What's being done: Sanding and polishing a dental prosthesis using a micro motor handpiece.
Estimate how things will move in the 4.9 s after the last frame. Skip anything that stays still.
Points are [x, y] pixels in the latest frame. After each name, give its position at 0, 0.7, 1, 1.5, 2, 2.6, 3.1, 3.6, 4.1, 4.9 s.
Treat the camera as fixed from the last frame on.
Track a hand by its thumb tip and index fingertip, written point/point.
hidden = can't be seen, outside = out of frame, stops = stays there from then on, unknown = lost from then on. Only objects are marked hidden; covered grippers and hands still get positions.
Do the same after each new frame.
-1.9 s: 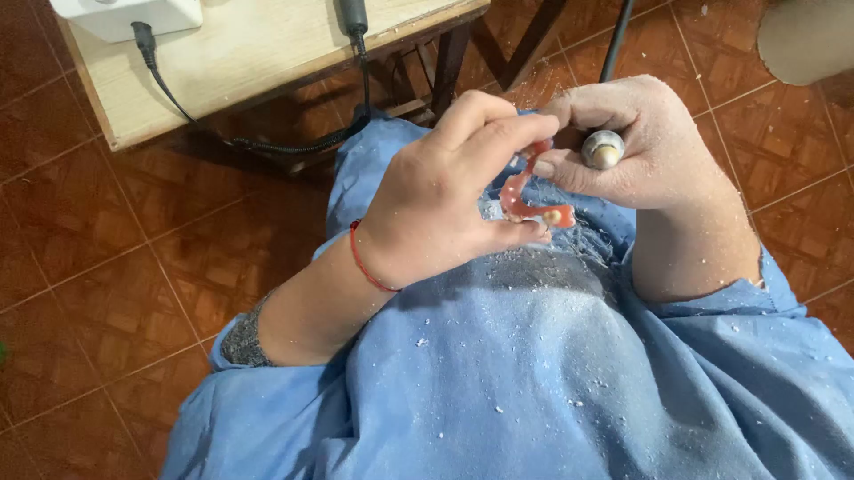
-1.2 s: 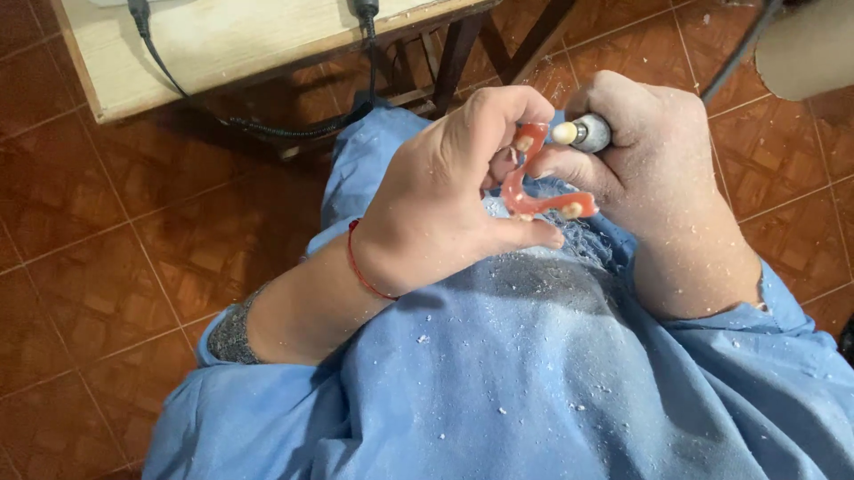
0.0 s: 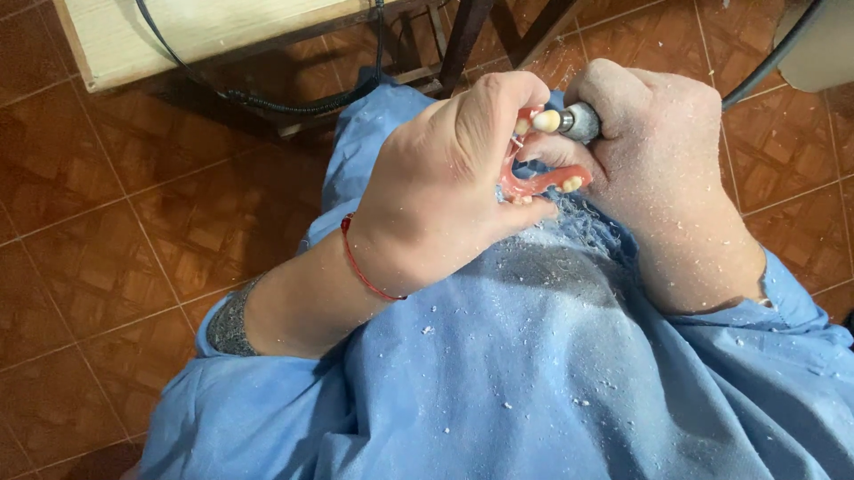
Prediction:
pink partial denture: [511, 175] [512, 170] [515, 182] [512, 167] [537, 184] [525, 201] [524, 197] [519, 197] [518, 187] [518, 168]
micro motor handpiece: [579, 123] [578, 127] [590, 123] [579, 126] [604, 135] [599, 141] [594, 143] [586, 145] [579, 145] [581, 127]
left hand: [561, 196]/[529, 106] [562, 202]/[545, 88] [556, 246]/[549, 130] [547, 238]/[543, 113] [548, 276]/[575, 112] [553, 292]/[551, 140] [558, 287]/[551, 136] [555, 284]/[554, 127] [545, 271]/[540, 127] [553, 249]/[536, 109]
right hand: [510, 152]/[577, 109] [512, 156]/[592, 121] [526, 168]/[580, 119] [518, 164]/[585, 125] [557, 200]/[575, 134] [555, 201]/[578, 143] [536, 189]/[544, 142] [532, 175]/[543, 141] [529, 178]/[528, 130] [523, 155]/[563, 124]

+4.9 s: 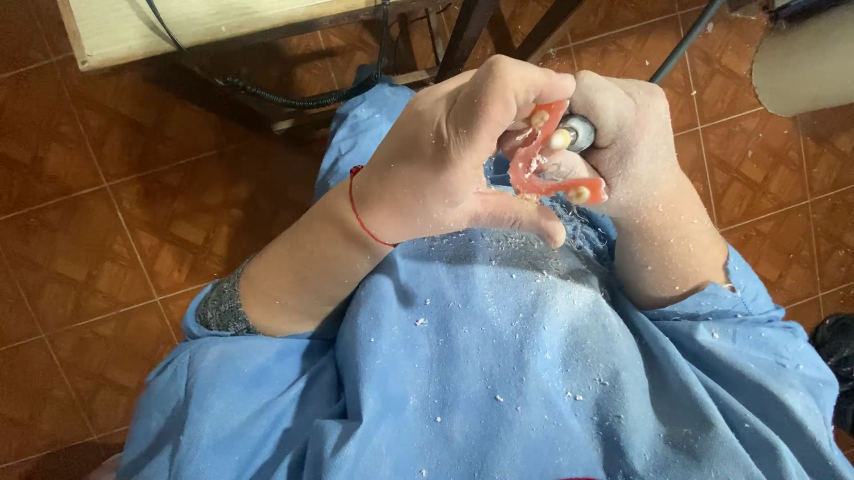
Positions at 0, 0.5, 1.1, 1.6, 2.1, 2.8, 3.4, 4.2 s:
pink partial denture: [523, 164] [525, 163] [558, 170] [543, 173] [543, 175] [545, 169] [546, 175] [538, 169]
micro motor handpiece: [578, 132] [583, 124] [609, 127] [609, 124] [616, 126] [601, 137] [599, 136] [589, 144]
left hand: [552, 246]/[546, 106] [551, 246]/[545, 102] [551, 221]/[582, 102] [561, 213]/[578, 118] [568, 224]/[579, 126] [557, 218]/[574, 111] [571, 252]/[603, 102] [572, 232]/[601, 98]
right hand: [522, 156]/[559, 128] [525, 159]/[577, 120] [560, 180]/[570, 136] [553, 168]/[578, 135] [555, 169]/[581, 135] [541, 172]/[534, 125] [547, 178]/[540, 120] [539, 190]/[548, 157]

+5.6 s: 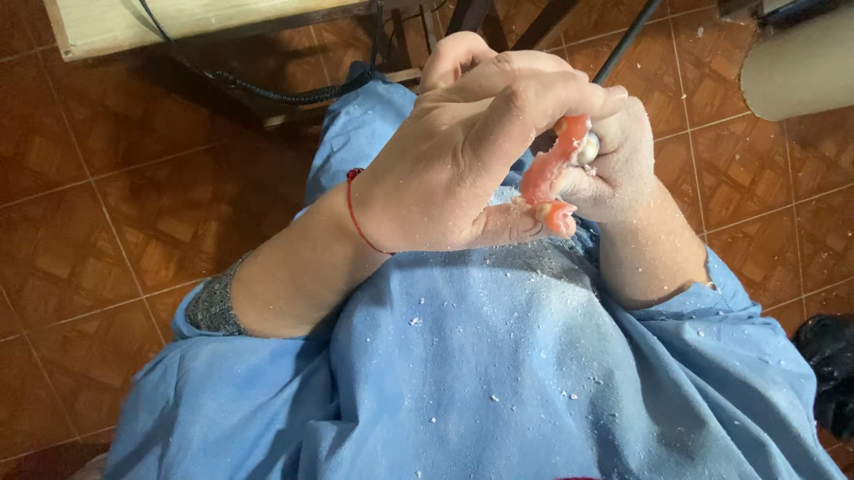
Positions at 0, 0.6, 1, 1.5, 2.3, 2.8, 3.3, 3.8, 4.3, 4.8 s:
pink partial denture: [543, 175] [540, 178] [534, 177] [528, 173] [536, 185] [535, 191] [527, 184] [539, 184] [544, 197] [543, 186]
micro motor handpiece: [587, 147] [578, 156] [572, 157] [596, 128] [592, 147] [597, 154] [597, 137] [599, 145] [591, 163] [587, 159]
left hand: [574, 239]/[594, 112] [575, 235]/[600, 106] [573, 243]/[607, 102] [562, 222]/[591, 96] [579, 245]/[587, 115] [580, 249]/[592, 126] [563, 234]/[585, 107] [573, 239]/[588, 100] [597, 206]/[613, 122] [600, 204]/[593, 123]
right hand: [536, 184]/[544, 148] [538, 175]/[537, 153] [535, 175]/[535, 162] [538, 172]/[560, 129] [540, 191]/[541, 143] [550, 196]/[551, 150] [534, 188]/[558, 136] [561, 192]/[544, 129] [567, 190]/[563, 174] [577, 194]/[557, 140]

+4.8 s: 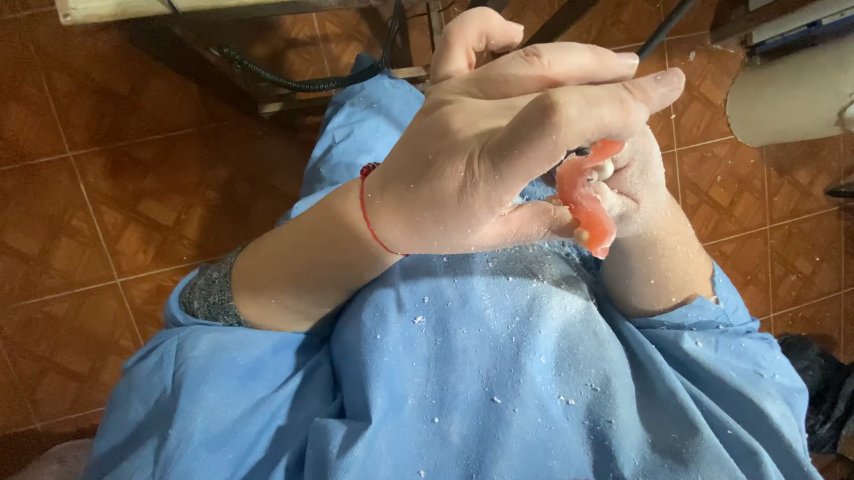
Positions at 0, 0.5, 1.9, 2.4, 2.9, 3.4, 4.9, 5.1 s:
pink partial denture: [574, 187] [577, 182] [582, 176] [576, 176] [570, 187] [569, 183] [601, 158] [597, 158]
micro motor handpiece: [602, 167] [599, 168] [614, 155] [601, 158] [599, 149] [593, 148] hidden hidden
left hand: [626, 208]/[635, 126] [602, 218]/[669, 96] [603, 236]/[669, 95] [591, 174]/[651, 98] [564, 178]/[623, 109] [584, 193]/[620, 109] [564, 147]/[609, 165] [564, 132]/[600, 168]
right hand: [591, 200]/[572, 146] [589, 194]/[574, 172] [591, 178]/[582, 128] [579, 199]/[573, 185] [547, 173]/[554, 138] [543, 169]/[547, 134] [561, 188]/[553, 159] [569, 189]/[552, 151]

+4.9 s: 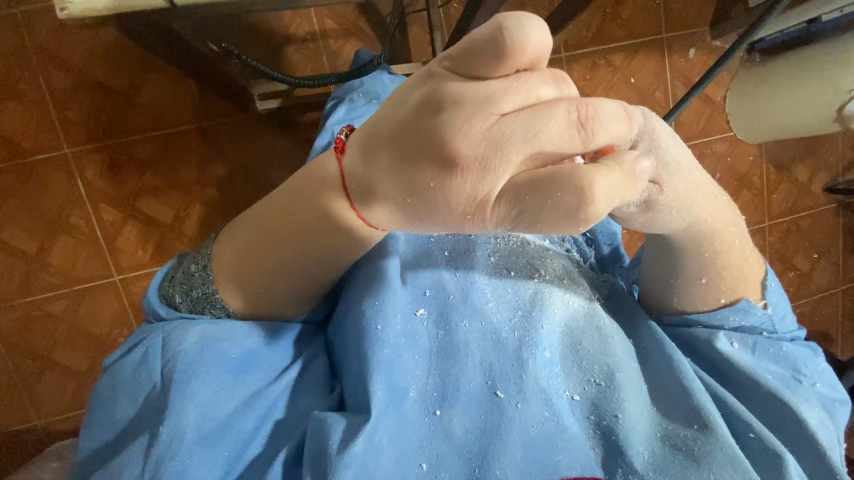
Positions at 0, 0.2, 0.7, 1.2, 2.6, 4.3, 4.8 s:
pink partial denture: [595, 156] [591, 155] [586, 142] [587, 149] hidden [578, 164] [583, 156]
left hand: [559, 145]/[604, 162] [559, 130]/[594, 165] [557, 135]/[589, 157] [556, 120]/[589, 162] [557, 127]/[602, 121] [527, 87]/[567, 162] [547, 94]/[563, 150]
right hand: [558, 189]/[550, 161] [566, 189]/[549, 151] [582, 181]/[571, 166] [565, 184]/[547, 156] [574, 178]/[578, 180] [563, 171]/[563, 142] [564, 171]/[564, 142]

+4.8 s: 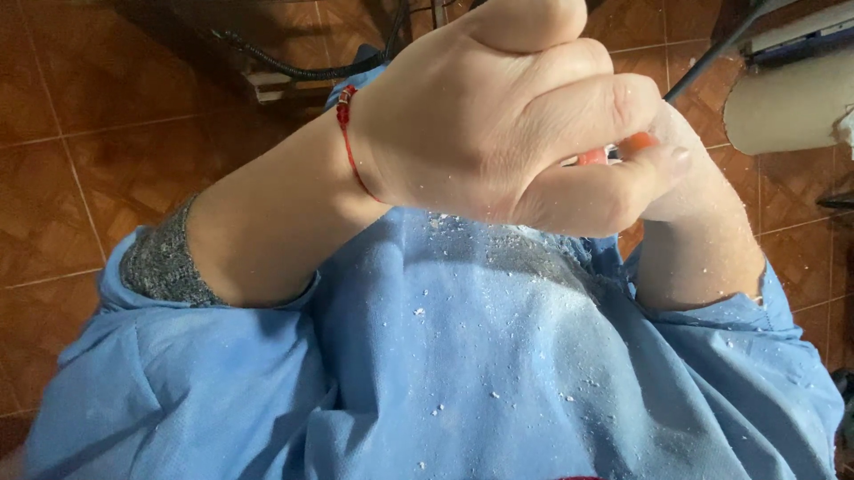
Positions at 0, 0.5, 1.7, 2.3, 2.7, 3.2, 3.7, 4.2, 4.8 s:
pink partial denture: [598, 156] [589, 149] [577, 147] [598, 158] [597, 150] [602, 150] [602, 147] [668, 126] [673, 132]
micro motor handpiece: [614, 153] [615, 145] [616, 144] [628, 141] [636, 140] [641, 138] [645, 136] stops
left hand: [564, 92]/[578, 149] [562, 98]/[608, 140] [574, 109]/[617, 135] [540, 91]/[567, 142] [571, 120]/[631, 96] [599, 135]/[628, 101] [609, 131]/[632, 102] [614, 108]/[615, 110] [618, 117]/[663, 129]
right hand: [570, 174]/[570, 145] [575, 167]/[575, 141] [560, 176]/[560, 159] [592, 217]/[592, 201] [619, 237]/[618, 222] [646, 254]/[644, 239] [677, 271]/[675, 257] [690, 271]/[687, 258] [712, 273]/[708, 261]

